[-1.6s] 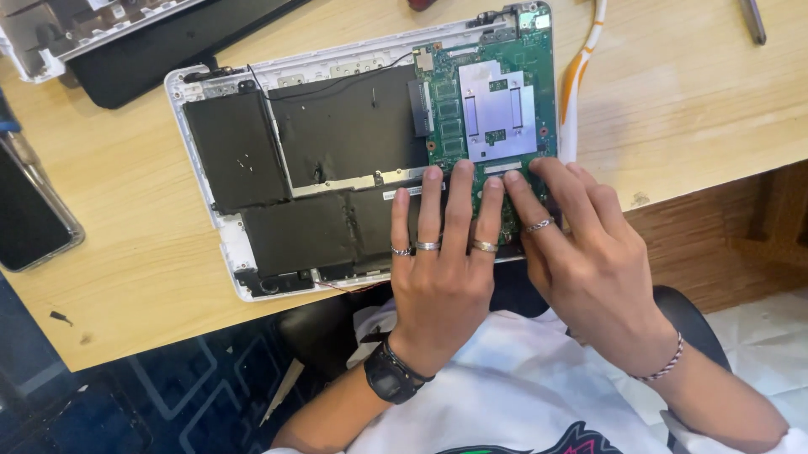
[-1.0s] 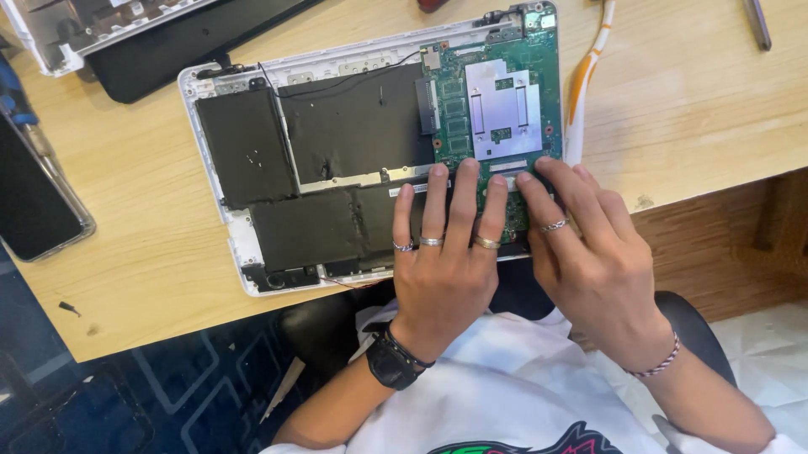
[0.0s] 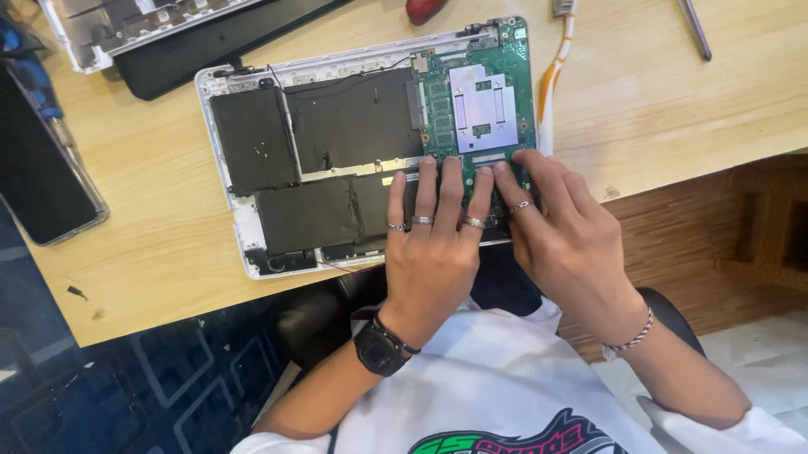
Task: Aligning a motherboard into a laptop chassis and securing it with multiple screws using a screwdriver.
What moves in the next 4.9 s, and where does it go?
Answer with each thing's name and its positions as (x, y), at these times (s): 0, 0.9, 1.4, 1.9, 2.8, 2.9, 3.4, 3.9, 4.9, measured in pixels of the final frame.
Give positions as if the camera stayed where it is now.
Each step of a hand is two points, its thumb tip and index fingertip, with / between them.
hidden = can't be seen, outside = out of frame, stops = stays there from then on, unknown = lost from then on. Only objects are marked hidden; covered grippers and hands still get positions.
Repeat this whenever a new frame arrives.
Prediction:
large screwdriver with red and black handle: (696, 25) outside outside outside outside outside outside outside outside
tiny screw: hidden hidden hidden hidden outside outside outside outside (446, 37)
left hand: (467, 206)/(486, 170) outside outside outside outside outside outside outside (396, 39)/outside
right hand: (516, 194)/(498, 167) outside outside unknown

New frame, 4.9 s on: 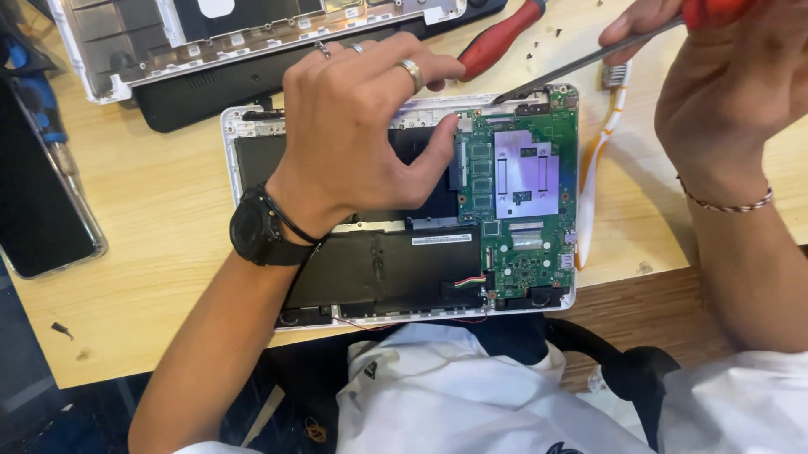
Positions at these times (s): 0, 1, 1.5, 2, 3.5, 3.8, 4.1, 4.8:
large screwdriver with red and black handle: (707, 11) (619, 45) (585, 58) (534, 77) hidden (545, 68) (594, 23) (548, 117)
left hand: (453, 116)/(460, 75) (491, 117)/(483, 74) (518, 102)/(516, 113) (476, 106)/(489, 103) (510, 110)/(506, 104) (503, 117)/(503, 113) (500, 117)/(503, 110) (503, 124)/(510, 127)
right hand: outside/(681, 18) (571, 43)/(575, 69) unknown

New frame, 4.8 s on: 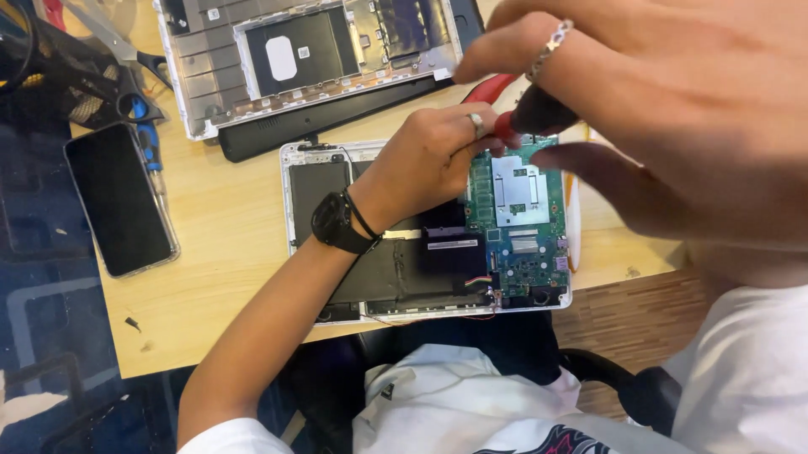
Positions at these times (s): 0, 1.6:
large screwdriver with red and black handle: (520, 121) (501, 98)
left hand: (497, 139)/(502, 141) (473, 125)/(493, 130)
right hand: (502, 119)/(537, 60) (572, 98)/(491, 69)

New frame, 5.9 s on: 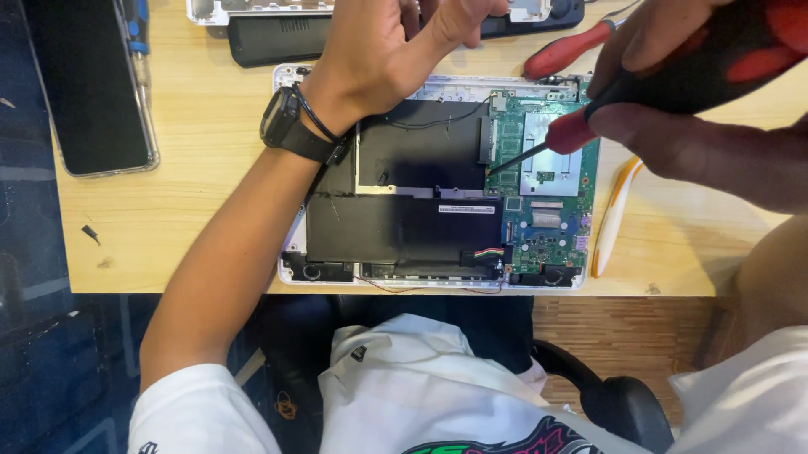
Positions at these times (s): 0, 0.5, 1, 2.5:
left hand: (472, 16)/(482, 30) (517, 18)/(500, 34) (558, 103)/(537, 94) (580, 87)/(582, 86)

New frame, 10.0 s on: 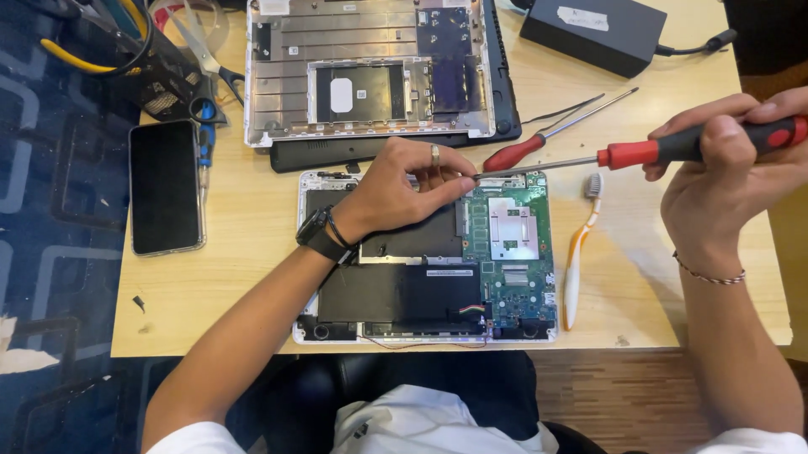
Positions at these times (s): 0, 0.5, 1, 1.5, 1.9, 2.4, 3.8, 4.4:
large screwdriver with red and black handle: (630, 154) (642, 154) (655, 157) (648, 159) (636, 167) (607, 195) (623, 237) (606, 236)
tiny screw: (475, 178) (475, 179) (478, 179) (475, 181) (473, 183) (464, 185) (474, 250) (471, 245)
left hand: (474, 183)/(477, 182) (472, 186)/(475, 185) (471, 183)/(475, 183) (472, 188)/(475, 187) (470, 190)/(471, 189) (458, 187)/(462, 190) (457, 206)/(447, 213) (458, 205)/(431, 217)
right hand: (716, 120)/(757, 121) (733, 123)/(743, 134) (748, 128)/(705, 150) (736, 130)/(702, 163) (718, 135)/(679, 154) (695, 194)/(649, 186) (707, 219)/(656, 225) (691, 216)/(638, 226)

